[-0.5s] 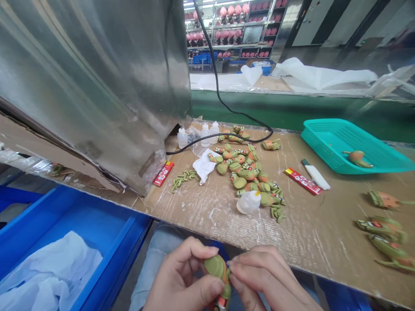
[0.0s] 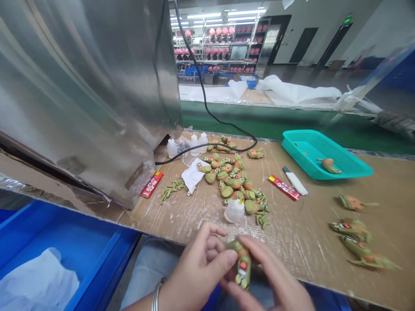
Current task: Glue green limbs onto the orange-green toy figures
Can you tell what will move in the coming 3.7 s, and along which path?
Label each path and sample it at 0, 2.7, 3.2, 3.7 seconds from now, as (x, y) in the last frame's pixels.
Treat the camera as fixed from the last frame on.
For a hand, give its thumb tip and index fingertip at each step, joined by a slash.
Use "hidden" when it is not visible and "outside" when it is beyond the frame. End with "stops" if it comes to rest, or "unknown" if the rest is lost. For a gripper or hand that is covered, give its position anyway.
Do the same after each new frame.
orange-green toy figure: (241, 263) (329, 238) stops
orange-green toy figure: hidden (187, 262) (188, 262) (184, 248)
left hand: (232, 249)/(227, 239) (188, 257)/(190, 240) (188, 257)/(190, 238) (188, 240)/(184, 230)

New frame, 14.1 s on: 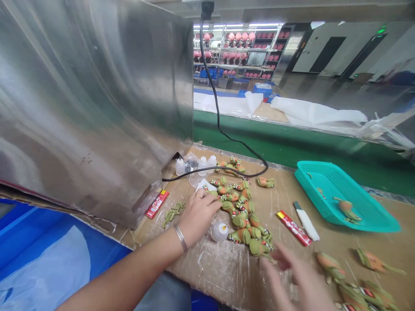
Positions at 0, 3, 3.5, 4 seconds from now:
orange-green toy figure: hidden (185, 267) (188, 270) (176, 248)
left hand: (219, 209)/(224, 207) (187, 262)/(188, 240) (189, 265)/(191, 244) (179, 243)/(178, 228)

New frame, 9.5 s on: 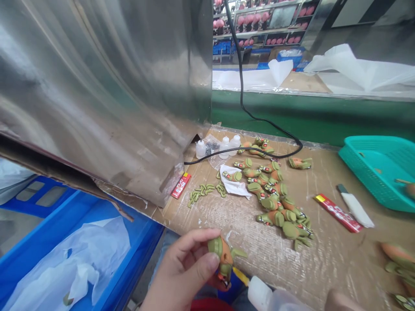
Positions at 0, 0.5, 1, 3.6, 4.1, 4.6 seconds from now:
translucent glue bottle with yellow nozzle: hidden hidden (269, 237) (252, 206) stops
orange-green toy figure: (222, 260) (219, 257) (192, 234) (218, 277) (242, 276) (393, 268)
small green toy limb: (239, 253) (236, 251) (212, 227) hidden hidden hidden
left hand: (220, 253)/(218, 235) (221, 256)/(218, 236) (199, 229)/(199, 220) (225, 284)/(227, 267) (244, 257)/(235, 248) (253, 258)/(253, 253)

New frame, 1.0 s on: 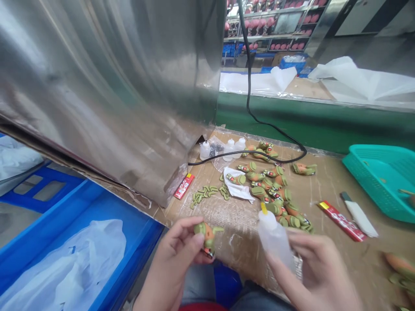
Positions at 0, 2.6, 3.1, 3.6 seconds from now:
translucent glue bottle with yellow nozzle: (276, 242) (256, 210) stops
orange-green toy figure: (206, 238) (230, 284) (254, 283) (401, 279)
left hand: (206, 232)/(204, 222) (232, 289)/(233, 272) (249, 262)/(240, 253) (259, 263)/(258, 258)

